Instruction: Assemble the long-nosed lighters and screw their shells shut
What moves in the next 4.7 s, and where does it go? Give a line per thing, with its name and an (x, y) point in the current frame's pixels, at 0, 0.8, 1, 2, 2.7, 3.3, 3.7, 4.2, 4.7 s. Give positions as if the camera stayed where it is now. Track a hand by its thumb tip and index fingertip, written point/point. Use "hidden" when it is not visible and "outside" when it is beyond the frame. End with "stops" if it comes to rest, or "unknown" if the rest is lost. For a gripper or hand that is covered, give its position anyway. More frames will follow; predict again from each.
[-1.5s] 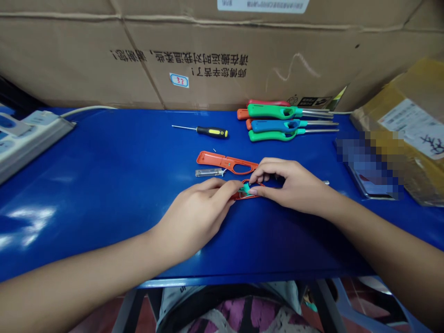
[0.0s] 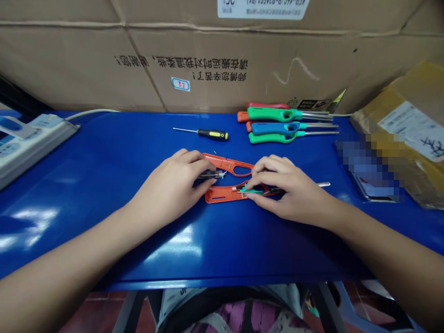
clear fuel tank with white valve: (210, 175) (222, 191) (223, 192) (226, 197) (227, 198) (227, 198) (228, 198) (229, 199) (230, 195)
left hand: (211, 179)/(213, 174) (221, 193)/(219, 195) (222, 195)/(222, 195) (226, 202)/(232, 198) (226, 202)/(233, 197) (227, 203)/(232, 198) (228, 202)/(233, 197) (231, 204)/(236, 199) (233, 201)/(238, 195)

